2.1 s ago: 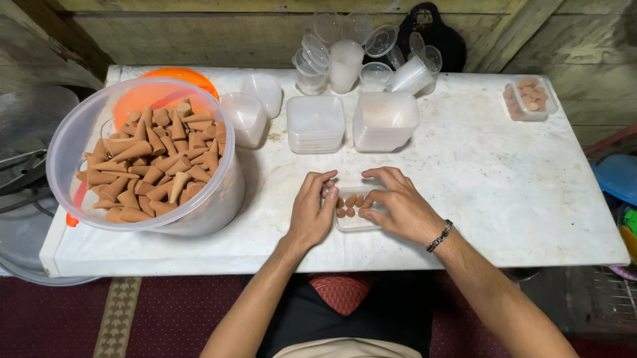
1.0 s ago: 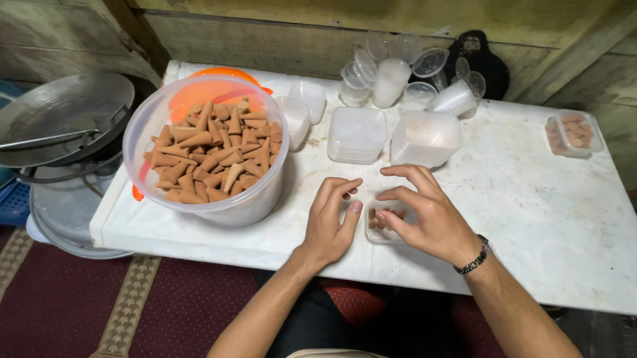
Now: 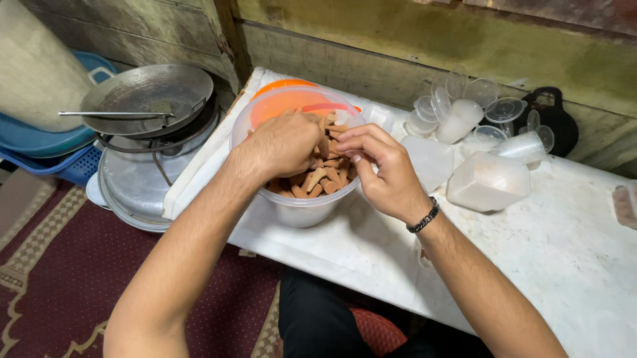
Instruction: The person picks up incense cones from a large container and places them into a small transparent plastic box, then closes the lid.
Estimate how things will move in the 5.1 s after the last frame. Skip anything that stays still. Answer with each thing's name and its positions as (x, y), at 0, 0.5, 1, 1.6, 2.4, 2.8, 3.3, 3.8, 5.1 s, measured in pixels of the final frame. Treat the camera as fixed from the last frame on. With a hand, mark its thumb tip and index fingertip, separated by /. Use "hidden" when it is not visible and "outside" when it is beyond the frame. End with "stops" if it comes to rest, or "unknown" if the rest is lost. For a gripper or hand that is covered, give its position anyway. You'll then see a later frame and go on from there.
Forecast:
brown incense cone: hidden hidden hidden (475, 226) (479, 250) (452, 250) (452, 251) hidden hidden
left hand: (318, 163)/(317, 156) (313, 161)/(314, 151) (336, 148)/(343, 139) (476, 237)/(486, 215) (461, 241)/(461, 205) (430, 234)/(433, 213) (432, 233)/(434, 215) (437, 229)/(440, 206) (259, 161)/(250, 154)
right hand: (356, 151)/(337, 147) (373, 151)/(358, 146) (397, 156)/(384, 149) (501, 237)/(479, 232) (486, 258)/(487, 249) (461, 267)/(461, 263) (456, 267)/(454, 258) (455, 240)/(451, 225) (351, 163)/(334, 162)

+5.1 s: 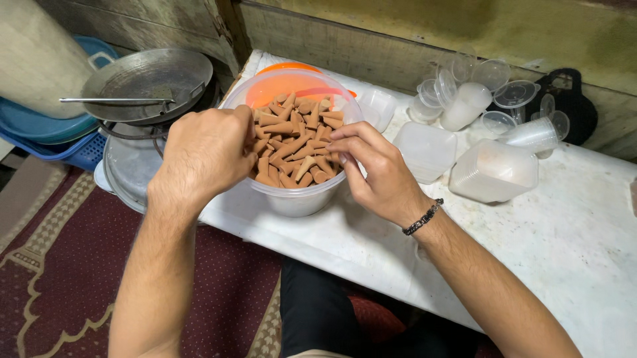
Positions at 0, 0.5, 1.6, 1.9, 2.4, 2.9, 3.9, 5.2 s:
brown incense cone: hidden (411, 197) (439, 253) (424, 248) (424, 248) hidden hidden hidden
left hand: (249, 150)/(240, 142) (399, 210)/(397, 202) (420, 220)/(428, 212) (421, 225)/(425, 222) (421, 225)/(425, 224) (411, 216)/(418, 212) (239, 139)/(230, 140) (466, 262)/(460, 249)
right hand: (344, 153)/(325, 151) (441, 201)/(439, 189) (447, 256)/(444, 251) (427, 257)/(426, 254) (423, 258)/(422, 254) (437, 244)/(431, 237) (317, 158)/(304, 147) (473, 261)/(470, 254)

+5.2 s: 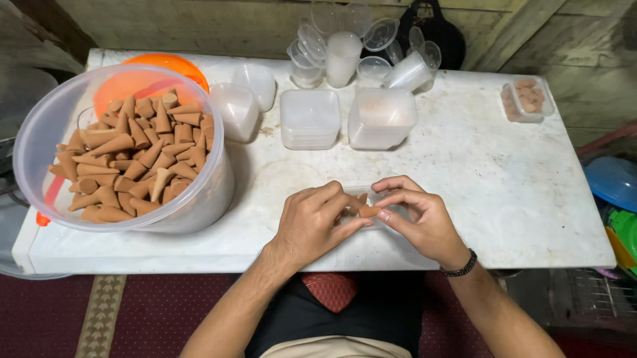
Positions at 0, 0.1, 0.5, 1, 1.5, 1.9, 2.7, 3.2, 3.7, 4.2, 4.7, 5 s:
brown incense cone: (368, 212) (368, 205) (347, 222) (346, 224) (345, 224) hidden hidden hidden hidden hidden hidden hidden
brown incense cone: hidden hidden hidden hidden hidden hidden hidden hidden hidden hidden (220, 171) (352, 206)
left hand: (367, 219)/(358, 209) (365, 215)/(352, 191) (328, 196)/(330, 192) (327, 196)/(329, 196) (326, 195)/(328, 195) (319, 194)/(322, 186) (46, 163)/(52, 158) (82, 165)/(84, 157) (91, 169)/(87, 155) (86, 166)/(79, 154) (210, 176)/(203, 166) (342, 205)/(338, 198)
right hand: (377, 214)/(374, 208) (380, 208)/(377, 200) (354, 225)/(354, 219) (348, 223)/(350, 218) (346, 226)/(348, 221) (345, 220)/(343, 213) (177, 150)/(144, 157) (176, 151)/(146, 161) (178, 151)/(147, 163) (177, 152)/(144, 164) (285, 157)/(267, 153) (361, 208)/(359, 191)

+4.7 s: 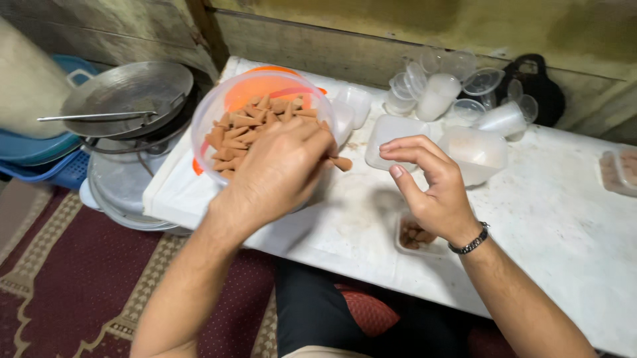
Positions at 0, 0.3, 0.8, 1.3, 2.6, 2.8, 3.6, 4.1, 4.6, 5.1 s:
brown incense cone: (339, 163) (437, 225) (449, 238) (430, 247) hidden hidden hidden hidden hidden hidden
brown incense cone: hidden hidden hidden hidden hidden hidden hidden (252, 148) (398, 189) (461, 234)
left hand: (329, 166)/(328, 156) (425, 223)/(424, 215) (411, 207)/(415, 195) (406, 212)/(410, 205) (404, 207)/(408, 198) (399, 208)/(402, 196) (240, 161)/(245, 152) (238, 151)/(234, 140) (387, 193)/(383, 179) (429, 218)/(428, 200)
right hand: (395, 164)/(382, 157) (444, 229)/(448, 212) (450, 244)/(442, 232) (437, 251)/(434, 250) (438, 243)/(433, 240) (421, 222)/(415, 216) (316, 143)/(283, 143) (316, 145)/(298, 142) (412, 192)/(411, 189) (474, 235)/(472, 229)

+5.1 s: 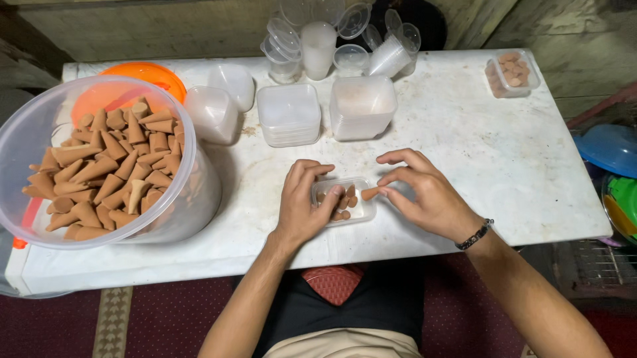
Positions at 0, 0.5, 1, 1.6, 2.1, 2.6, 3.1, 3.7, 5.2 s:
brown incense cone: (371, 193) (359, 202) (358, 204) hidden hidden hidden hidden hidden hidden
left hand: (339, 186)/(333, 168) (329, 186)/(326, 169) (331, 185)/(327, 169) (328, 186)/(325, 170) (189, 223)/(192, 200) (88, 131)/(88, 125) (150, 135)/(142, 116) (118, 114)/(117, 109) (309, 187)/(314, 178)
right hand: (382, 190)/(379, 185) (362, 209)/(362, 208) (359, 211)/(358, 208) (360, 208)/(355, 200) (231, 190)/(216, 185) (189, 151)/(149, 171) (189, 154)/(154, 175) (242, 149)/(225, 154) (330, 203)/(337, 202)

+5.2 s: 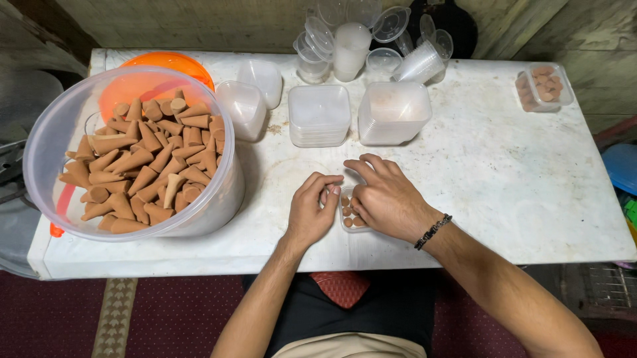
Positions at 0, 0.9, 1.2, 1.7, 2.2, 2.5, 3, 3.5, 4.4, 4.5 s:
brown incense cone: hidden hidden hidden hidden (136, 149) (260, 152) (371, 186) (363, 203) (350, 202) (351, 202)
left hand: (336, 189)/(342, 180) (326, 184)/(332, 175) (252, 203)/(254, 187) (104, 172)/(98, 165) (110, 158)/(111, 156) (241, 164)/(244, 158) (358, 190)/(361, 184) (334, 189)/(342, 172) (340, 195)/(348, 181) (340, 194)/(348, 181)
right hand: (357, 207)/(364, 206) (356, 200)/(354, 189) (286, 180)/(271, 171) (188, 202)/(183, 193) (209, 205)/(182, 188) (299, 180)/(282, 158) (386, 191)/(382, 176) (372, 209)/(369, 200) (356, 219)/(356, 208) (358, 217)/(356, 208)

